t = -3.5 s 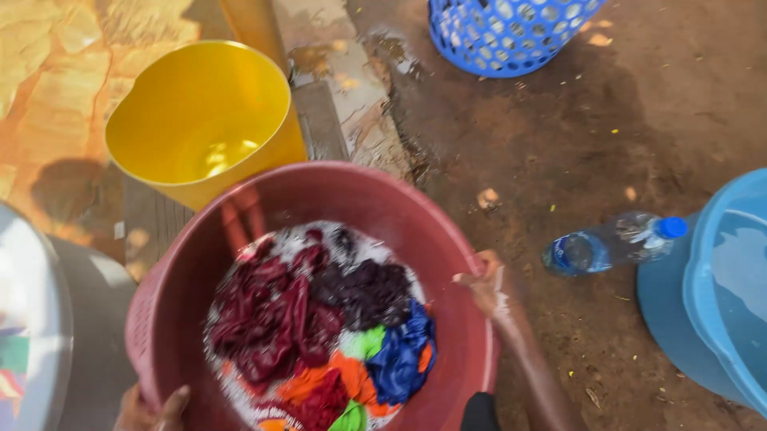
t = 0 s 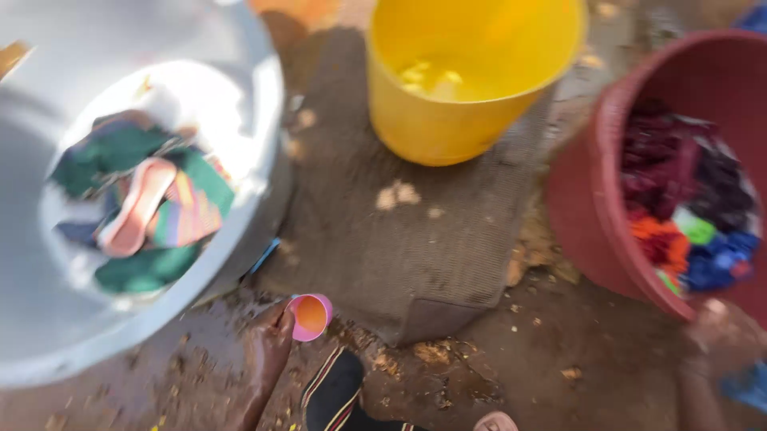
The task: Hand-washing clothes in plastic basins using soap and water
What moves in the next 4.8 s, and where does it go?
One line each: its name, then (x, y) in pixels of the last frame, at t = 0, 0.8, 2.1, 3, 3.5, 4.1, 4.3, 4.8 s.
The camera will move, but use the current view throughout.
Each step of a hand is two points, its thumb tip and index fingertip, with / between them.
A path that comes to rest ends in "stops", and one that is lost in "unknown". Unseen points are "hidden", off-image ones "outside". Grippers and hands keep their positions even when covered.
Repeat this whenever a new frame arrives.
dark red plastic basin: (677, 180) (706, 204) (721, 209) (696, 200) (648, 262) (660, 265) (688, 278) (688, 278)
small pink cup: (310, 316) (705, 105) (747, 86) (381, 247) (394, 252) stops
bunch of maroon, orange, black and blue clothes: (686, 204) (686, 204) (686, 204) (686, 204) (617, 259) (579, 269) (607, 272) (558, 276)
left hand: (284, 311)/(293, 303) (690, 132)/(731, 105) (714, 96)/(751, 50) (365, 248)/(362, 233) (533, 221)/(511, 172) (516, 224)/(510, 171) (549, 226)/(571, 172) (582, 253)/(560, 219)
right hand: (725, 342)/(744, 349) (703, 314)/(675, 315) (711, 316)/(681, 315) (614, 303)/(620, 295) (528, 305)/(544, 308) (555, 256)/(560, 248) (677, 260)/(680, 237) (618, 271)/(628, 278)

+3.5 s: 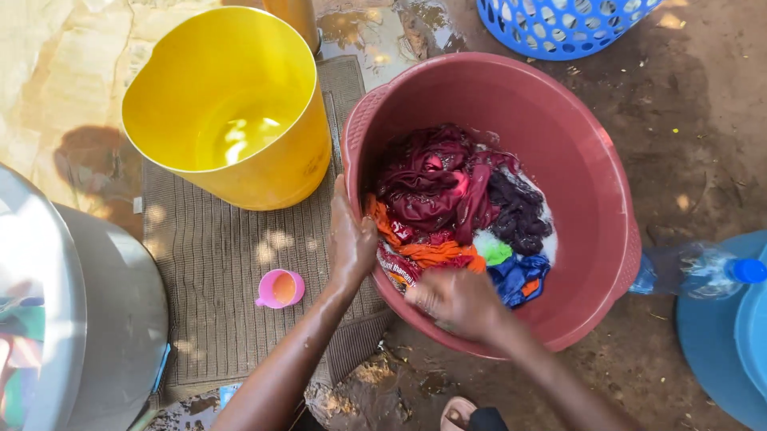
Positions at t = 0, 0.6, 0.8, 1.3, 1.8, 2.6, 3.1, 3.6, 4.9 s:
dark red plastic basin: (489, 206) (486, 209) (472, 124) stops
bunch of maroon, orange, black and blue clothes: (455, 215) (458, 231) (474, 226) (458, 241) (483, 229) (516, 195) (465, 212) (467, 218) (484, 134)
left hand: (367, 214)/(335, 177) (364, 221)/(337, 176) (389, 211)/(376, 158) (463, 213)/(437, 190) (445, 208)/(458, 208) (474, 155)/(485, 153) (451, 215)/(468, 201) (440, 224)/(450, 208) (280, 309)/(281, 282)
right hand: (406, 289)/(429, 284) (434, 228)/(438, 219) (513, 193)/(513, 171) (502, 216)/(517, 217) (536, 245)/(532, 233) (580, 241)/(606, 198) (475, 258)/(488, 213) (497, 242)/(503, 209) (554, 213)/(548, 212)

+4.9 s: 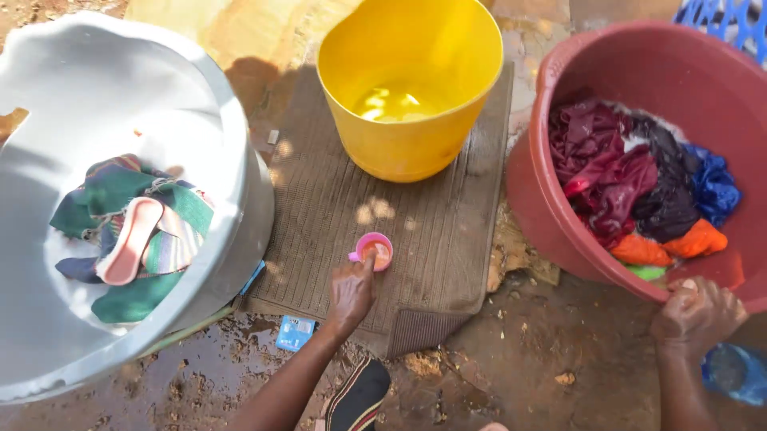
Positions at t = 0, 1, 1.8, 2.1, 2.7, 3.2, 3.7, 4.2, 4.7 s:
small pink cup: (373, 251) hidden hidden hidden hidden hidden hidden (198, 424) (198, 424)
yellow plastic bucket: (409, 86) (409, 86) (419, 76) (409, 52) (414, 22) (397, 29) stops
broken grey plastic basin: (126, 204) (126, 204) (126, 204) (126, 204) (126, 204) (126, 204) (108, 208) (111, 215) (366, 265)
left hand: (369, 277)/(378, 254) (288, 357)/(282, 346) (419, 114)/(364, 142) (380, 77)/(338, 99) (368, 40)/(350, 50) (389, 89)/(352, 91) (266, 146)/(218, 138) (247, 202)/(226, 193) (139, 283)/(123, 284)
right hand: (683, 297)/(674, 294) (421, 154)/(437, 119) (421, 151)/(480, 135) (405, 138)/(455, 113) (406, 89)/(441, 81) (454, 227)/(450, 235) (609, 307)/(645, 284) (590, 280)/(615, 251) (277, 192)/(287, 199)

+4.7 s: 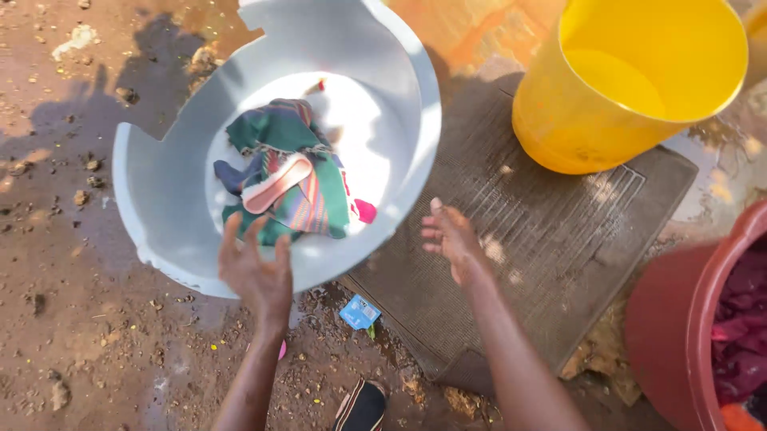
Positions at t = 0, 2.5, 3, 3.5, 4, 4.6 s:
pink scrub brush: (277, 183) (277, 183) (437, 274) (481, 228) (397, 266) (467, 250)
bright pink and cream cloth: (363, 211) (363, 211) (517, 294) (533, 322) (515, 282) (528, 296)
right hand: (434, 209)/(432, 214) (517, 330)/(543, 324) (471, 314)/(494, 320) (529, 301)/(539, 302) (507, 304)/(496, 309) (481, 340)/(491, 343)

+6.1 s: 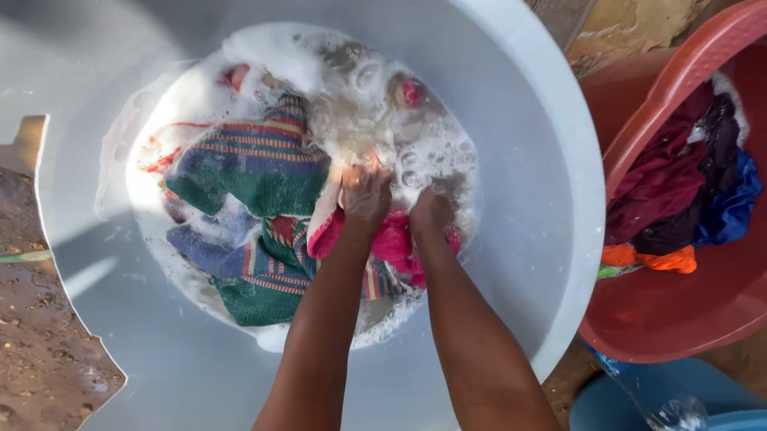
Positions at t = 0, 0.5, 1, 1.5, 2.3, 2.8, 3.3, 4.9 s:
pink scrub brush: (330, 206) (373, 305) (383, 349) (383, 308) (336, 164) (333, 180) (373, 230) (277, 232)
bright pink and cream cloth: (383, 233) (390, 257) (370, 251) (358, 259) (369, 285) (358, 239) (371, 251) (354, 255)
left hand: (391, 178)/(386, 160) (378, 324)/(374, 274) (382, 352)/(386, 315) (389, 314)/(391, 286) (314, 190)/(337, 133) (376, 160)/(391, 138) (380, 253)/(380, 218) (391, 190)/(370, 164)
right hand: (417, 215)/(420, 216) (418, 329)/(396, 303) (400, 311)/(381, 296) (381, 327)/(378, 321) (411, 246)/(407, 244) (397, 195)/(394, 200) (375, 273)/(336, 249) (395, 218)/(410, 216)

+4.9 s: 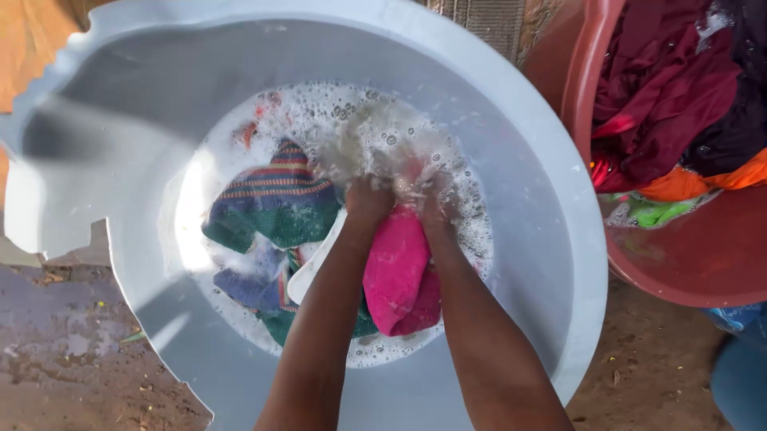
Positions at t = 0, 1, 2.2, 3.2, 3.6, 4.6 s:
pink scrub brush: (314, 261) (315, 258) (359, 282) (363, 229) (339, 243) (387, 292)
bright pink and cream cloth: (401, 266) (388, 268) (378, 278) (403, 283) (400, 283) (385, 259)
left hand: (406, 193)/(383, 176) (310, 282)/(295, 250) (376, 291)/(373, 261) (373, 261)/(372, 233) (405, 231)/(405, 213) (408, 307)/(399, 273)
right hand: (430, 219)/(445, 213) (367, 318)/(401, 280) (403, 299)/(383, 288) (431, 303)/(405, 303) (442, 296)/(422, 285) (397, 299)/(385, 290)

